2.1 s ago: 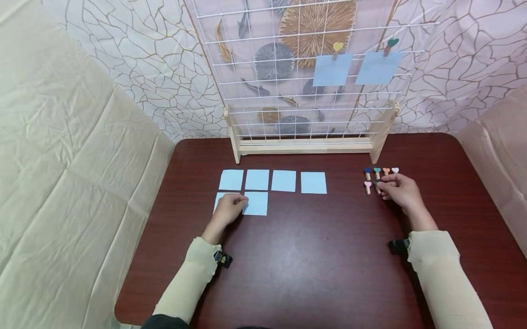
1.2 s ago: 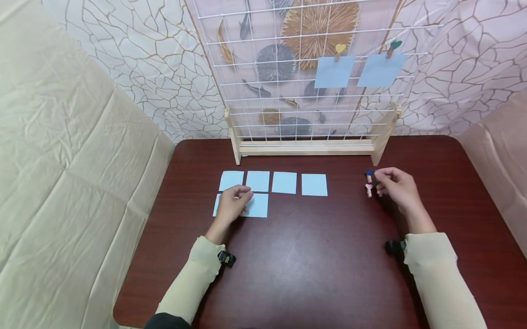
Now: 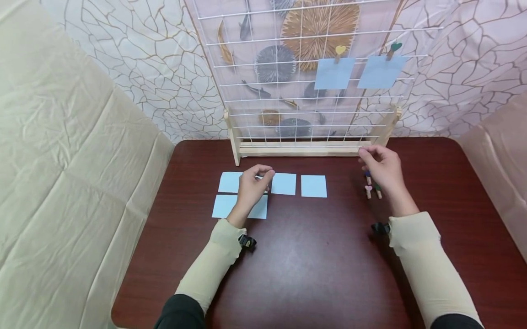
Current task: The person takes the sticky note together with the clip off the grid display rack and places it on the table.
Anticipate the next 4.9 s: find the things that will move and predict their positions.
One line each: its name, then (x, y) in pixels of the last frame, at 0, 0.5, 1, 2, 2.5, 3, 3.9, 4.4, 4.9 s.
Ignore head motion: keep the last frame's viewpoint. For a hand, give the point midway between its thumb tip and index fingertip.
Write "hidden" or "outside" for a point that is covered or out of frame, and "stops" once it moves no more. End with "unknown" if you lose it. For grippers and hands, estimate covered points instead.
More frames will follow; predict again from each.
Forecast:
left hand: (278, 170) (281, 164) (286, 155) (301, 129) (307, 119) (309, 108) (317, 82) (321, 77) (323, 78)
right hand: (363, 151) (360, 139) (355, 125) (350, 91) (350, 71) (352, 56) (347, 49) stops

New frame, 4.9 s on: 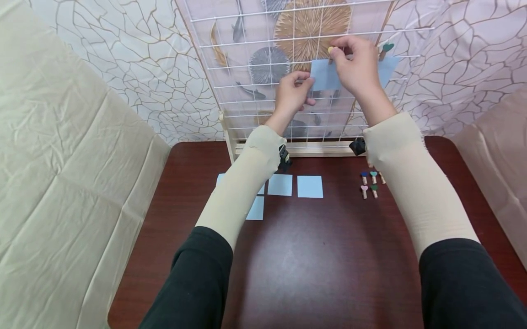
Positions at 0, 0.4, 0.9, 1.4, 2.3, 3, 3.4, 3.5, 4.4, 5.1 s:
light blue sticky note: (326, 75) (326, 75) (324, 77) (322, 82) (316, 88) (307, 97) (305, 107) (304, 108) (297, 122) (291, 128)
yellow heart wooden clip: (331, 54) (331, 54) (332, 52) (336, 56) (339, 66) (335, 82) (337, 90) (337, 91) (344, 107) (355, 115)
left hand: (317, 79) (316, 80) (315, 81) (313, 85) (305, 91) (298, 102) (297, 110) (296, 111) (289, 124) (283, 131)
right hand: (336, 48) (336, 50) (338, 48) (342, 52) (344, 61) (340, 77) (341, 83) (342, 84) (347, 100) (360, 109)

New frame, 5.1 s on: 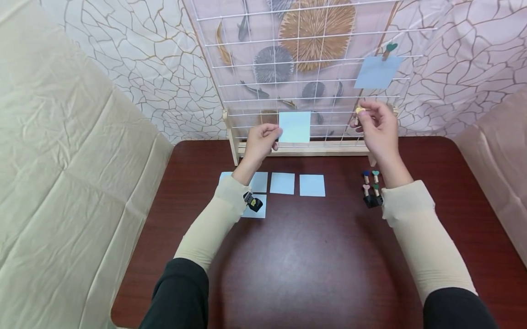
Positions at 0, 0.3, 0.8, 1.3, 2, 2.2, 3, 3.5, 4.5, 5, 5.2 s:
light blue sticky note: (295, 127) (294, 133) (290, 139) (289, 153) (285, 161) (285, 167) (283, 182) (283, 190) (281, 203) stops
yellow heart wooden clip: (358, 114) (363, 119) (367, 128) (373, 140) (377, 154) (378, 158) (383, 168) (385, 174) (386, 185) stops
left hand: (287, 130) (286, 135) (283, 142) (282, 155) (279, 164) (278, 169) (277, 183) (277, 190) (275, 199) stops
right hand: (363, 108) (367, 113) (372, 122) (378, 136) (381, 150) (382, 154) (387, 164) (390, 170) (390, 180) stops

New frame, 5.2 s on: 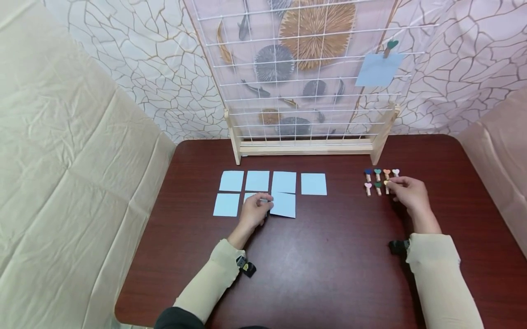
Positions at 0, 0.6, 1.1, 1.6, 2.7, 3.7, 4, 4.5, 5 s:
left hand: (278, 200) (281, 203) (281, 203) (282, 203) (300, 187) (314, 162) (318, 156) (320, 145) (326, 131)
right hand: (391, 181) (391, 182) (392, 182) (391, 182) (388, 167) (385, 147) (386, 137) (388, 117) (388, 100)

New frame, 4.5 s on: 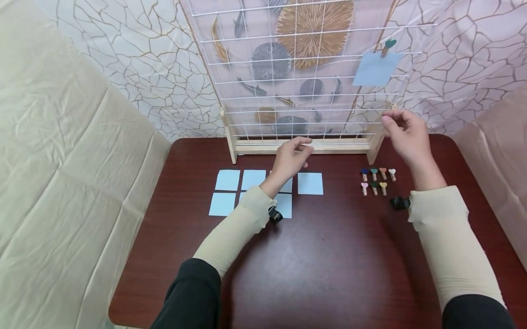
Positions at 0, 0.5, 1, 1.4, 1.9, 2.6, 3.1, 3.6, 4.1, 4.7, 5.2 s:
light blue sticky note: (377, 69) (377, 69) (377, 69) (377, 69) (377, 69) (377, 69) (377, 69) (376, 71) (376, 72) (379, 78) (375, 86)
teal heart wooden clip: (388, 47) (388, 47) (388, 47) (388, 47) (388, 47) (388, 47) (386, 44) (387, 45) (387, 46) (395, 46) (403, 47)
left hand: (317, 144) (323, 131) (332, 120) (339, 110) (350, 98) (358, 80) (364, 76) (367, 76) (365, 77) (367, 83) (359, 92)
right hand: (386, 117) (386, 99) (385, 82) (391, 66) (396, 53) (399, 43) (393, 40) (392, 41) (392, 43) (399, 42) (407, 45)

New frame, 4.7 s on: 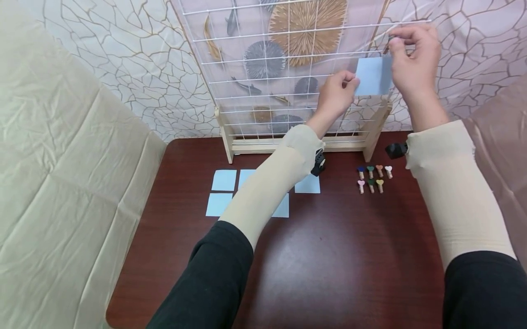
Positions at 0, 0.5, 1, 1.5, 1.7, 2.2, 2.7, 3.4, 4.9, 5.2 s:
light blue sticky note: (374, 76) (369, 83) (358, 89) (352, 95) (350, 100) (345, 109) (337, 127) (325, 144) (315, 178) (314, 184)
teal heart wooden clip: (390, 43) (398, 44) (400, 53) (398, 66) (396, 72) (388, 84) (391, 100) (393, 120) (394, 165) (393, 169)
left hand: (362, 81) (354, 89) (345, 94) (340, 100) (337, 104) (334, 112) (327, 127) (315, 145) (308, 178) (307, 185)
right hand: (393, 39) (401, 42) (402, 50) (403, 61) (401, 68) (394, 80) (396, 97) (398, 117) (399, 160) (397, 164)

